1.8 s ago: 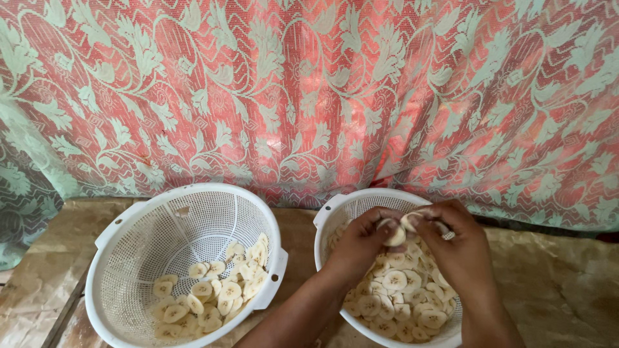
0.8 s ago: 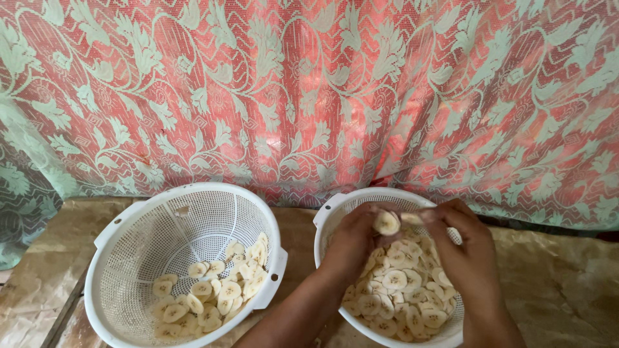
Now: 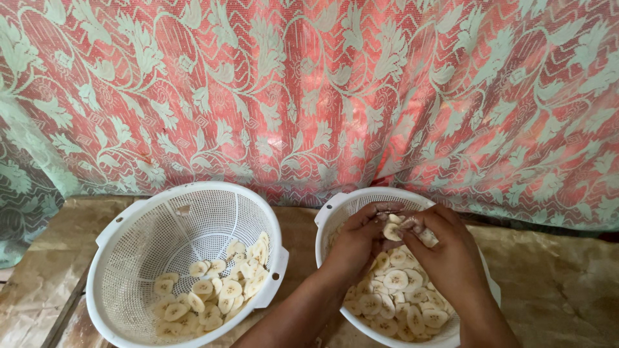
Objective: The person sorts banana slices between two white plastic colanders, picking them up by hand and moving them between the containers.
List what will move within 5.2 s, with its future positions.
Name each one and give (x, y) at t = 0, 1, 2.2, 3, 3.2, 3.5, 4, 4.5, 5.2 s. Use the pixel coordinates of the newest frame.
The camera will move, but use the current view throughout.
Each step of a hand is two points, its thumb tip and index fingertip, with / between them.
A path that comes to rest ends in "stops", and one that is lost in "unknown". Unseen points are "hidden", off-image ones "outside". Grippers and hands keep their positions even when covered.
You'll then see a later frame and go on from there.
white plastic colander with a torn mesh hole: (185, 262) (185, 262) (185, 262) (185, 262) (189, 268) (196, 264) (195, 271) (207, 274) (206, 277)
small stack of banana slices: (394, 228) (394, 211) (398, 217) hidden hidden hidden hidden hidden hidden
left hand: (383, 219)/(398, 208) (382, 217)/(389, 198) (388, 220)/(393, 209) (340, 220)/(353, 196) (271, 224)/(274, 214) (272, 259)/(258, 228) (210, 322)/(239, 277) (240, 310)/(264, 287) (218, 318)/(235, 269)
right hand: (403, 233)/(411, 215) (414, 237)/(407, 233) (414, 222)/(413, 215) (433, 219)/(430, 207) (431, 219)/(428, 208) (423, 222)/(419, 211) (407, 230)/(402, 218) stops

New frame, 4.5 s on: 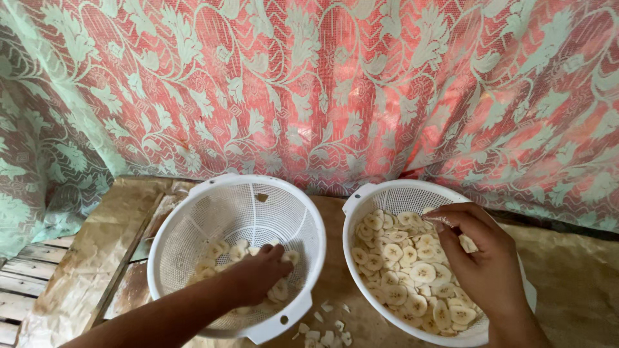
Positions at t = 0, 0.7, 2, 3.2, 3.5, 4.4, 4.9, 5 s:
handful of banana slices: hidden hidden hidden hidden hidden (294, 271) (381, 229) (393, 227)
left hand: (266, 290)/(290, 271) (246, 295)/(264, 251) (401, 233)/(402, 230) (285, 238)/(296, 214) (272, 294)/(283, 257) (293, 279)/(297, 276) (370, 222)/(384, 208) (375, 221)/(391, 208)
right hand: (438, 226)/(431, 211) (440, 228)/(433, 212) (423, 252)/(418, 226) (448, 240)/(445, 224) (444, 240)/(438, 225) (433, 243)/(425, 230) (444, 229)/(437, 211) (438, 232)/(431, 212)

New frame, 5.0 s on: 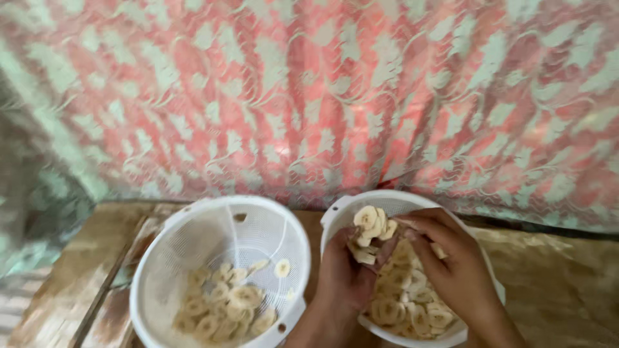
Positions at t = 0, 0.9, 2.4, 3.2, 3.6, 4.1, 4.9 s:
handful of banana slices: (372, 232) (372, 210) (387, 227) (378, 220) (365, 208) (374, 223) (384, 218)
left hand: (355, 227)/(370, 213) (374, 216)/(387, 193) (379, 222)/(392, 207) (368, 211)/(385, 194) (350, 195)/(371, 185) (369, 205)/(388, 195) (381, 215)/(388, 200)
right hand: (410, 235)/(403, 216) (382, 225)/(379, 201) (419, 218)/(414, 193) (415, 210)/(416, 198) (402, 222)/(408, 210) (394, 221)/(397, 206) (390, 225)/(392, 202)

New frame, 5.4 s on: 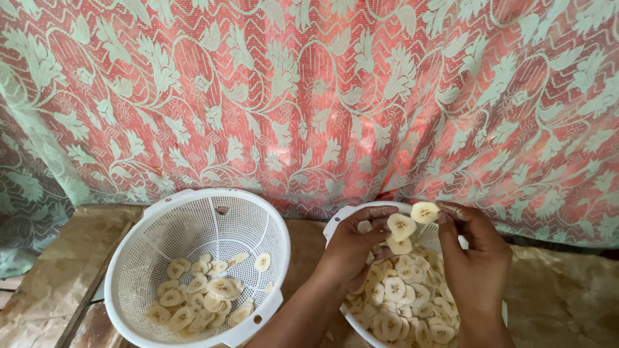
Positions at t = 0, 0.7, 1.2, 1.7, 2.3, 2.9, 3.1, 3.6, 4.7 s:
handful of banana slices: (398, 233) (394, 231) (390, 225) (397, 230) (389, 228) (395, 232) (395, 233) (390, 232) (406, 220)
right hand: (443, 220)/(447, 207) (450, 214)/(453, 200) (399, 238)/(409, 219) (414, 233)/(419, 212) (399, 243)/(397, 223) (413, 233)/(413, 214) (411, 238)/(413, 217) (434, 229)/(433, 204) (422, 231)/(431, 207)

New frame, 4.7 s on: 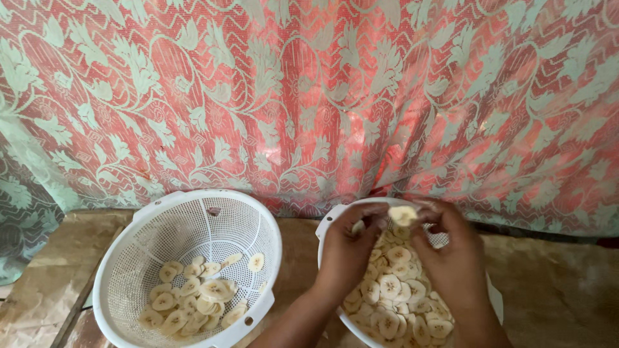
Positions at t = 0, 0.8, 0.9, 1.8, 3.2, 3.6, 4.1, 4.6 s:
handful of banana slices: (397, 218) (362, 235) (363, 237) (367, 238) (386, 267) hidden hidden hidden
left hand: (382, 225)/(383, 208) (354, 211)/(375, 192) (359, 219)/(379, 191) (358, 218)/(385, 187) (364, 218)/(378, 196) (287, 242)/(291, 219) (214, 300)/(229, 290) (220, 242)/(236, 223)
right hand: (413, 229)/(420, 204) (376, 261)/(372, 226) (375, 258)/(371, 228) (372, 261)/(383, 238) (387, 263)/(391, 237) (427, 236)/(426, 221) (427, 237)/(424, 218) (412, 244)/(408, 229)

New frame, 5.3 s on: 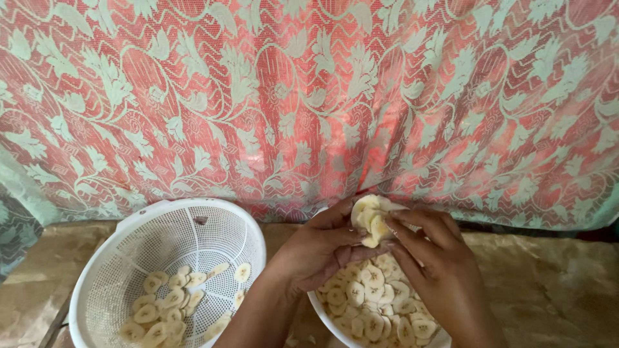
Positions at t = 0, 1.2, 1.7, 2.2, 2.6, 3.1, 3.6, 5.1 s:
clump of banana slices: (372, 218) (358, 216) (356, 215) (360, 217) (364, 221) (356, 224) (361, 224) (359, 219)
left hand: (364, 234)/(381, 198) (355, 226)/(360, 201) (367, 236)/(365, 203) (361, 226)/(362, 204) (364, 232)/(365, 206) (364, 242)/(366, 211) (364, 239)/(370, 213) (372, 230)/(371, 209)
right hand: (391, 247)/(389, 219) (397, 232)/(399, 216) (382, 243)/(378, 221) (461, 223)/(460, 211) (402, 227)/(400, 207) (379, 252)/(374, 226) (388, 239)/(384, 219) (393, 241)/(385, 223)

